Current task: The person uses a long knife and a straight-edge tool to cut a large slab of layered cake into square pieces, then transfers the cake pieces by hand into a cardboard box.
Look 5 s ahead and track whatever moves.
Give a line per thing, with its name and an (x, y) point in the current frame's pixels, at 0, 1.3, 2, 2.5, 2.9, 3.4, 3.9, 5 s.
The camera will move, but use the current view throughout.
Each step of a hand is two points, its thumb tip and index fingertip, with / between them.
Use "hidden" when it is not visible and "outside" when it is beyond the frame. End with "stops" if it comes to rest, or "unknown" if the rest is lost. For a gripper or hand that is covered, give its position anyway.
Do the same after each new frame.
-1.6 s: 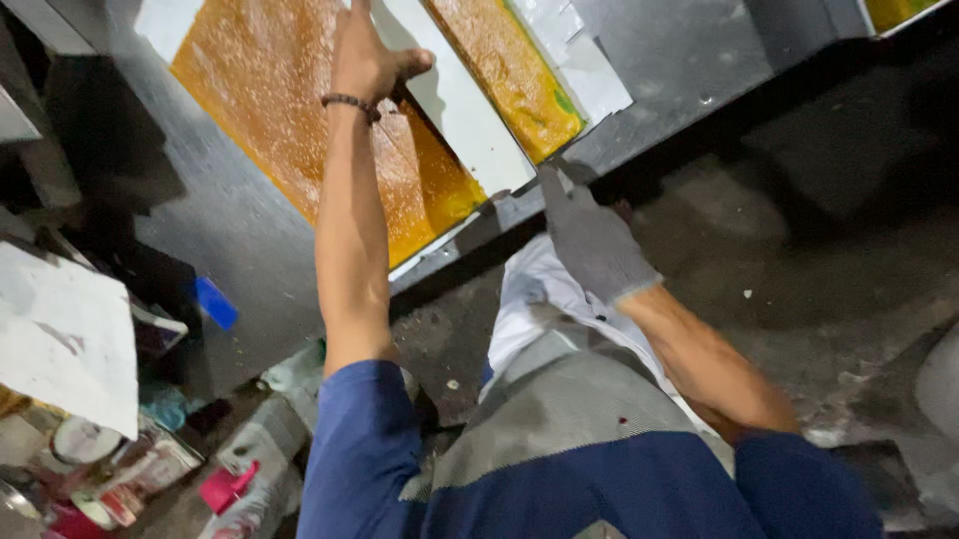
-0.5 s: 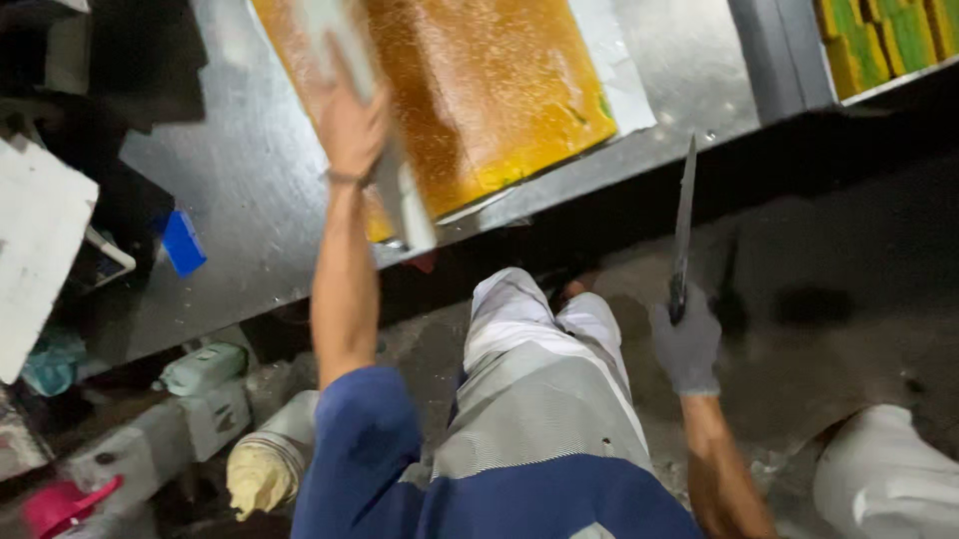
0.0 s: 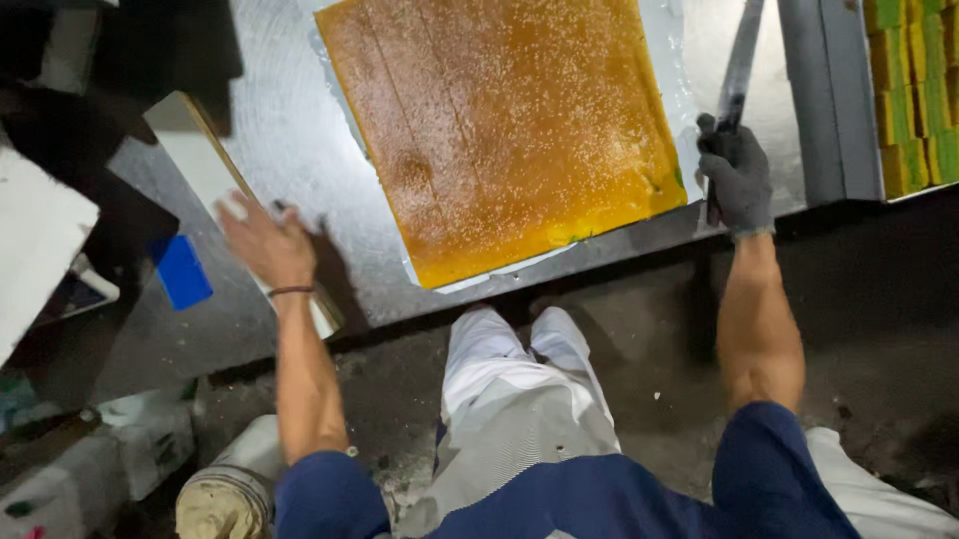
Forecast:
long knife: (734, 90) (684, 248) (553, 244) (590, 244) (594, 246) (578, 240) (583, 238) (557, 236)
white straight-edge: (237, 207) (331, 176) (468, 222) (497, 189) (517, 165) (484, 125) (485, 138) (499, 173)
orange layered cake slab on white sheet: (502, 120) (624, 138) (576, 117) stops
left hand: (293, 210)/(234, 197) (417, 97)/(370, 42) (463, 131)/(430, 125) unknown
right hand: (709, 164)/(710, 133) (592, 296)/(614, 276) (518, 315)/(528, 305) (543, 298)/(559, 291) (546, 299)/(559, 286) (536, 294)/(547, 282) (542, 293)/(553, 285) (522, 291)/(533, 280)

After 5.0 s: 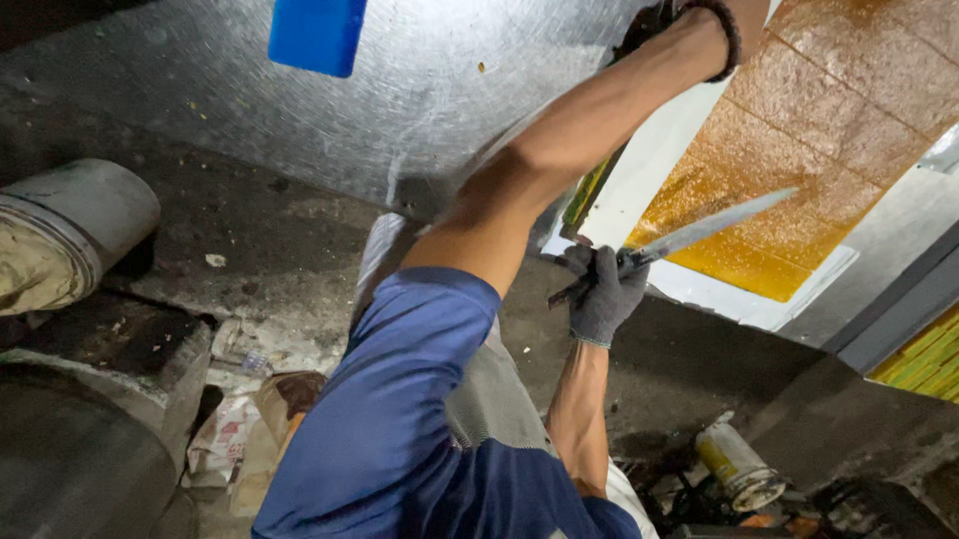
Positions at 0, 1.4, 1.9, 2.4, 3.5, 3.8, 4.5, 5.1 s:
long knife: (689, 235) (793, 10) outside outside (724, 83) (689, 120) (630, 211) (595, 227)
white straight-edge: (674, 120) (700, 73) (701, 57) (699, 53) (679, 75) (669, 94) (647, 128) (638, 128)
left hand: (732, 37)/outside (656, 124)/outside (646, 119)/outside (640, 115)/outside (632, 94)/outside (632, 89)/outside (650, 86)/(670, 20) (660, 65)/(644, 35)
right hand: (604, 253)/(620, 251) (731, 88)/(779, 46) (757, 16)/outside (753, 25)/outside (678, 136)/(702, 107) (639, 178)/(663, 152) (603, 251)/(626, 223) (564, 267)/(587, 241)

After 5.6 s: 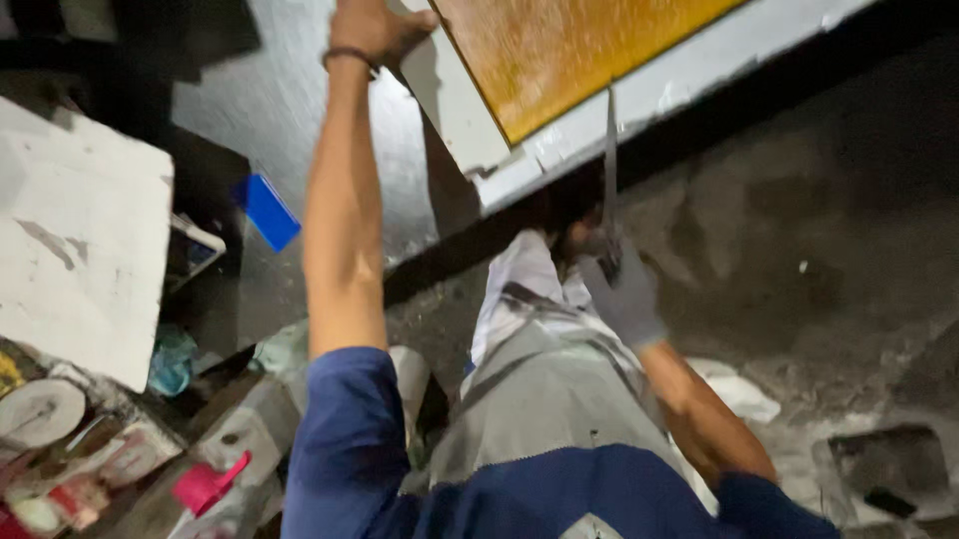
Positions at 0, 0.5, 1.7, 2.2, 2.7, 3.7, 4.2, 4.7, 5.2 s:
long knife: (610, 180) (564, 73) (587, 44) (567, 23) (568, 13) outside outside outside (478, 21)
white straight-edge: (450, 82) (470, 68) (529, 41) (529, 48) (530, 54) outside outside (433, 10) (452, 38)
left hand: (435, 20)/(392, 15) (474, 10)/outside outside unknown
right hand: (584, 263)/(600, 238) (531, 175)/(549, 172) (543, 148)/(559, 145) (532, 135)/(548, 135) (563, 137)/(575, 133) outside outside (451, 16)/outside (507, 104)/(504, 50)

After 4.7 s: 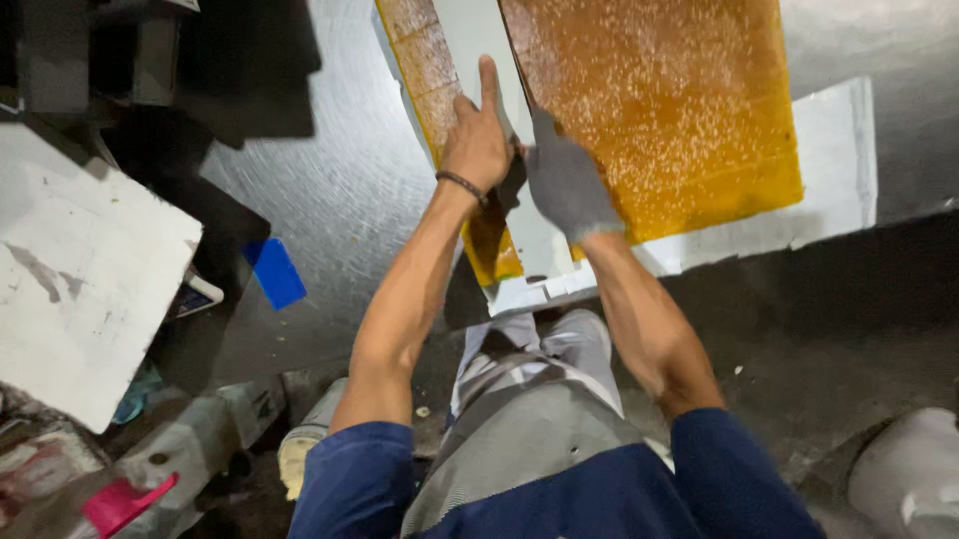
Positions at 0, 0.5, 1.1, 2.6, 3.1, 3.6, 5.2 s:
long knife: (524, 90) (553, 155) (569, 224) (571, 186) (650, 183) (646, 179) (614, 173)
white straight-edge: (505, 127) (514, 151) (513, 169) (511, 155) (534, 121) (538, 108) (554, 152)
left hand: (517, 147)/(476, 53) (521, 143)/(478, 44) (516, 139)/(482, 77) (527, 101)/(468, 42) (567, 94)/(484, 24) (566, 82)/(480, 22) (558, 110)/(512, 35)
right hand: (528, 143)/(538, 108) (563, 230)/(570, 183) (576, 284)/(583, 242) (550, 274)/(566, 272) (572, 261)/(584, 261) (575, 252)/(593, 246) (557, 249)/(569, 243)

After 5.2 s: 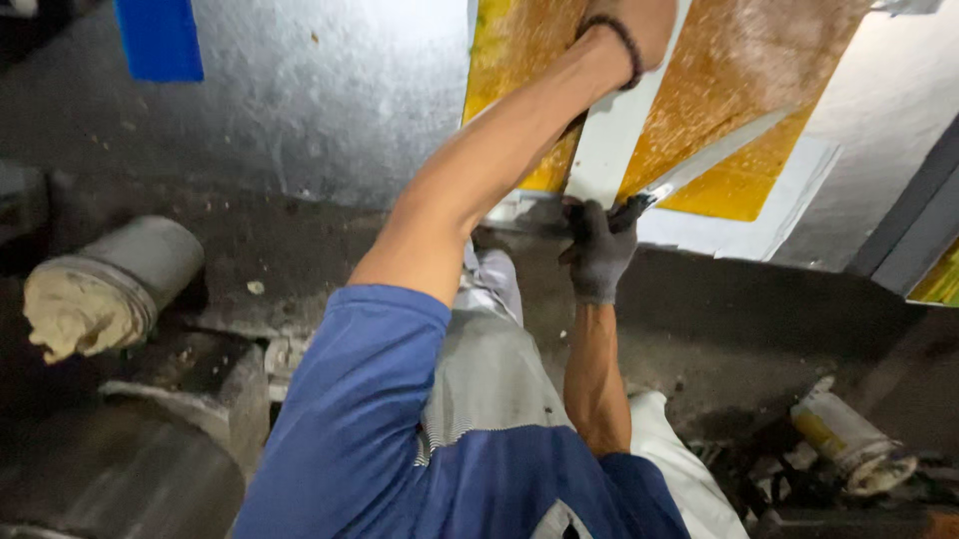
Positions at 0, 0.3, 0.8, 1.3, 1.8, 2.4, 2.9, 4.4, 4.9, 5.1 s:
long knife: (695, 165) (696, 148) (665, 143) outside outside outside outside (602, 206) (593, 210) (582, 212)
white straight-edge: (622, 105) (628, 66) (627, 45) (634, 5) outside (623, 1) (611, 6) (573, 54) (569, 65) (560, 67)
left hand: (653, 67)/outside (639, 72)/outside (625, 86)/outside (617, 67)/outside (598, 46)/outside (589, 35)/outside (585, 27)/outside (585, 41)/outside (597, 30)/outside (593, 20)/outside
right hand: (591, 205)/(602, 204) (591, 205)/(607, 212) (588, 209)/(600, 213) (684, 10)/outside outside (667, 13)/outside (653, 37)/outside (584, 245)/(601, 212) (572, 263)/(587, 230) (562, 256)/(578, 222)

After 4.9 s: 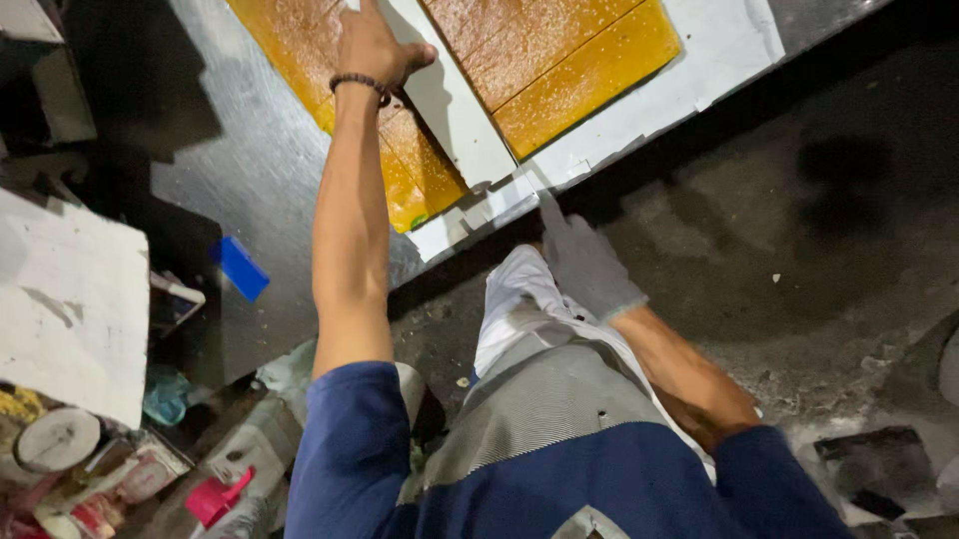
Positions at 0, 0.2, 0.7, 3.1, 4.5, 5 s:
long knife: (536, 186) (534, 192) (574, 182) (534, 43) outside outside
white straight-edge: (442, 93) (440, 100) (423, 98) hidden outside outside
left hand: (431, 54)/(374, 4) (424, 51)/(383, 20) (411, 41)/(362, 25) unknown
right hand: (551, 244)/(552, 202) (544, 242)/(542, 200) (570, 261)/(585, 233) (508, 155)/(524, 153) outside outside

